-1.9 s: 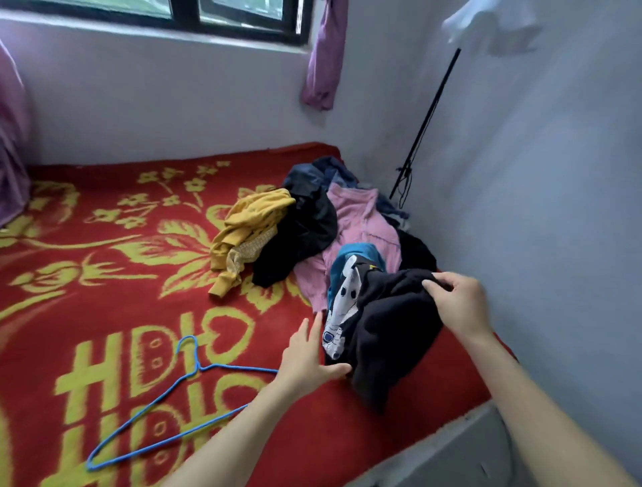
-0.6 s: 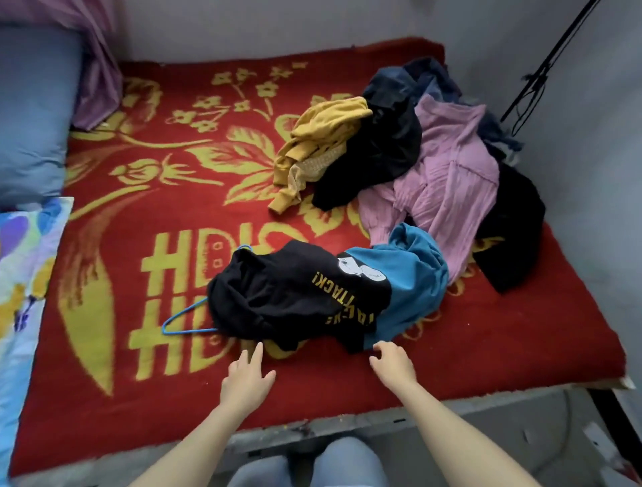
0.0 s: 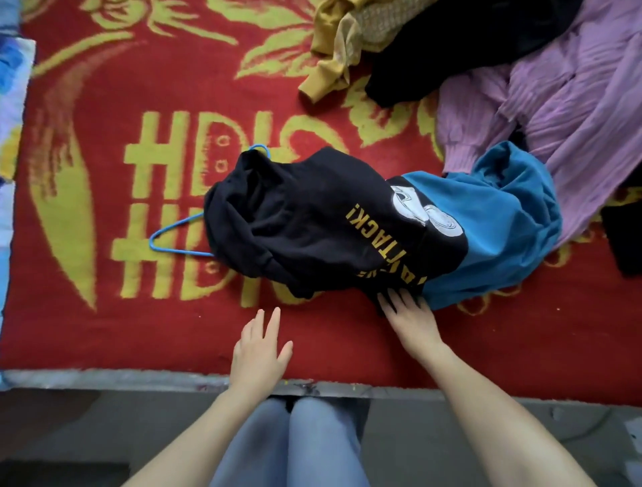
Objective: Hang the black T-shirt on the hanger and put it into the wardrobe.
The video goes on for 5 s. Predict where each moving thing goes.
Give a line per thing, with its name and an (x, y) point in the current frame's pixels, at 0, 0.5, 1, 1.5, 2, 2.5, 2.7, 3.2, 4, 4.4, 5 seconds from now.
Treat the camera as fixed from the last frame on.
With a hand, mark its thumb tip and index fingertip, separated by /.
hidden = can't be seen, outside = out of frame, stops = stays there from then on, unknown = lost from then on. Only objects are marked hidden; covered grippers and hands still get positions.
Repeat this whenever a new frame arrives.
black and teal printed T-shirt: (371, 226) (359, 256) (393, 298) (448, 271) (328, 247) outside outside outside (17, 191) (69, 191) (39, 213)
blue hanger: (189, 233) (189, 233) (189, 233) (189, 233) (189, 233) (189, 233) (189, 233) (189, 233) (274, 220) (298, 218) (307, 215)
left hand: (289, 336)/(272, 302) (353, 366)/(342, 297) (350, 320)/(359, 287) (60, 128)/(120, 195) unknown
right hand: (407, 336)/(391, 307) (447, 374)/(430, 363) unknown

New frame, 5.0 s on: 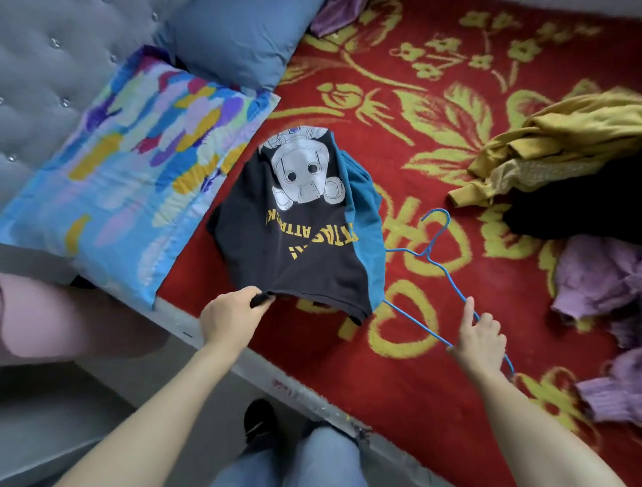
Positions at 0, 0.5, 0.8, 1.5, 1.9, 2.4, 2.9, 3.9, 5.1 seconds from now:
black and teal printed T-shirt: (299, 226) (256, 242) (232, 257) (222, 266) (238, 255) (234, 249) (225, 268) (172, 150) (185, 225)
blue hanger: (426, 291) (494, 243) (572, 193) (391, 293) (422, 284) (414, 320) (516, 424) hidden hidden
left hand: (273, 291)/(260, 300) (224, 223)/(197, 250) (196, 213)/(195, 222) (227, 200)/(188, 219) (186, 179)/(195, 192) (142, 171)/(161, 185) (159, 144)/(181, 171) (161, 134)/(27, 20) unknown
right hand: (441, 346)/(473, 297) (593, 253)/(587, 283) (553, 263)/(556, 280) (402, 197)/(404, 241) (444, 182)/(458, 226) (443, 173)/(436, 214) (503, 227)/(514, 271) outside outside

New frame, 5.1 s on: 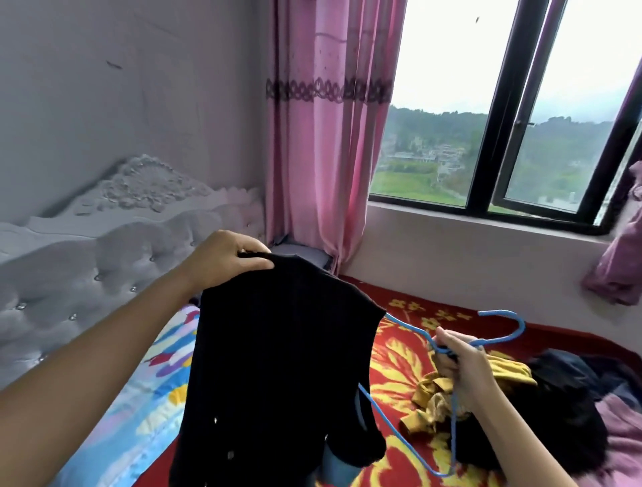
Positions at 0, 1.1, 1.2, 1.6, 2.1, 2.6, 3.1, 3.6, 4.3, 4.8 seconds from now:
black and teal printed T-shirt: (281, 367) (249, 403) (245, 402) (254, 419) (238, 403) (267, 400) (300, 406) (320, 382) (342, 366) (256, 386)
blue hanger: (416, 372) (347, 364) (349, 361) (334, 354) (326, 314) (258, 303) (322, 297) (358, 242) (373, 227) (268, 239)
left hand: (271, 261)/(274, 255) (313, 322)/(296, 310) (312, 314)/(311, 275) (286, 313)/(307, 302) (276, 277)/(297, 260) (208, 293)/(229, 280) (279, 296)/(297, 283) (244, 260)/(252, 241) (271, 260)/(277, 259) (164, 277)/(173, 267)
right hand: (437, 328)/(434, 348) (344, 275)/(331, 301) (351, 269)/(339, 298) (325, 289)/(330, 301) (315, 410)/(316, 380) (419, 371)/(425, 380) (378, 316)/(371, 306) (404, 264)/(420, 279) (421, 241)/(435, 263) (331, 258)/(349, 275)

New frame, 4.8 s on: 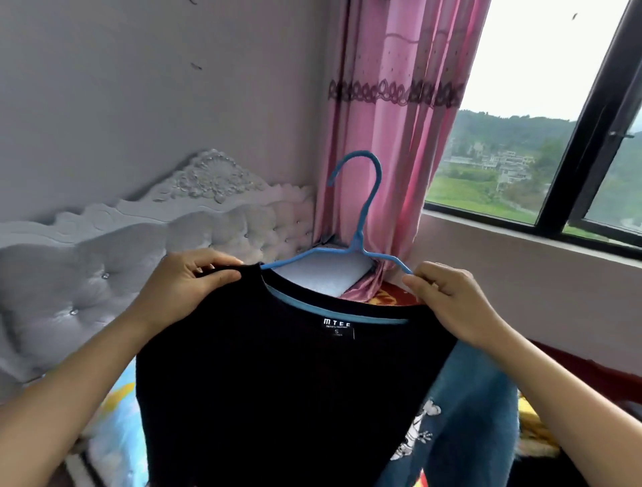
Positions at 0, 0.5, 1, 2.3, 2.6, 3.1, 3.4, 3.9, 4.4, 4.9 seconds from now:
black and teal printed T-shirt: (311, 392) outside hidden hidden hidden hidden hidden hidden hidden hidden
blue hanger: (351, 256) outside hidden hidden hidden hidden hidden hidden hidden hidden
left hand: (239, 275)/(252, 269) outside unknown
right hand: (400, 275)/(419, 297) (36, 359)/(68, 374) unknown

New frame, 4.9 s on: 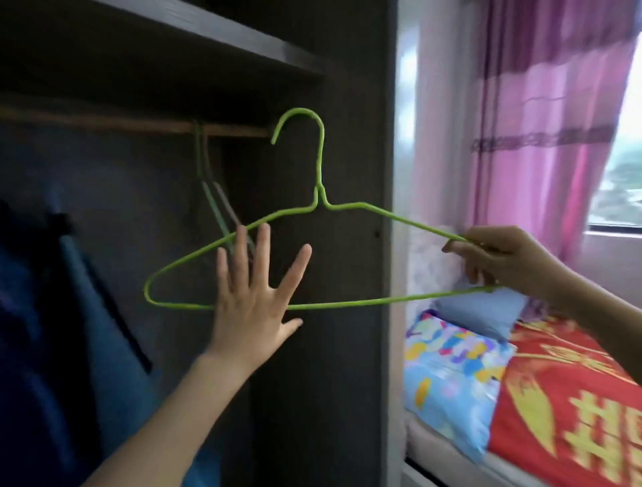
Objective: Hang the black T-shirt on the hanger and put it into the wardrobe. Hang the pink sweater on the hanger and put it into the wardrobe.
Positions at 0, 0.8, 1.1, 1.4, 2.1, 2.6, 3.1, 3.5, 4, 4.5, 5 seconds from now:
lime green hanger: (321, 251) outside outside outside outside stops
left hand: (291, 335)/(298, 241) outside outside outside outside outside outside outside outside outside outside
right hand: (446, 247)/(447, 261) outside outside outside outside outside outside outside outside outside outside

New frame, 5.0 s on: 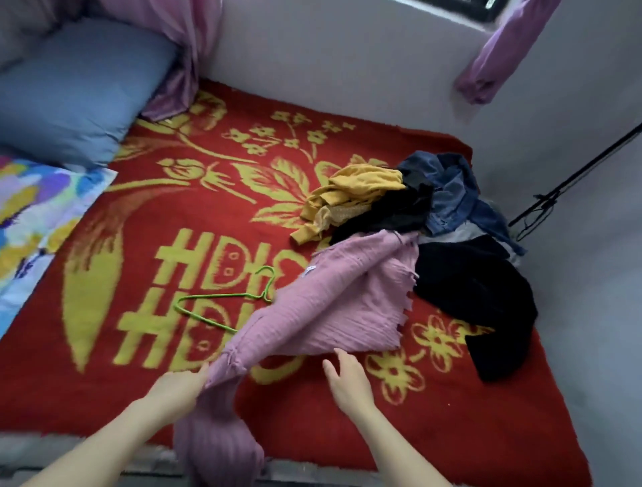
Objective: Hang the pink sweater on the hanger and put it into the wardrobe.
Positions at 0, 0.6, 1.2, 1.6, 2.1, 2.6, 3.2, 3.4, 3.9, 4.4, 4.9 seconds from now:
lime green hanger: (236, 304) (236, 304) (236, 304) (236, 304) (236, 304) (236, 304) (236, 304) (236, 304) (248, 318) (223, 320) (213, 325)
pink knit sweater: (326, 301) (319, 305) (318, 311) (324, 314) (284, 324) (176, 369) (226, 402) (227, 403) (220, 389) (221, 391) (221, 399)
left hand: (193, 385)/(209, 350) (227, 354)/(217, 342) (209, 369)/(194, 365) (244, 359)/(232, 355) (228, 293)/(206, 300) (83, 301)/(101, 335) (160, 364)/(164, 357) (172, 372)/(174, 376) (175, 358)/(171, 372) (176, 377)/(175, 379) (167, 382)/(169, 378)
right hand: (325, 358)/(335, 344) (324, 310)/(330, 300) (313, 280)/(312, 248) (342, 302)/(351, 293) (309, 293)/(305, 286) (205, 328)/(187, 304) (255, 387)/(274, 349) (255, 356)/(261, 344) (267, 310)/(279, 298) (247, 311)/(257, 319) (231, 314)/(245, 325)

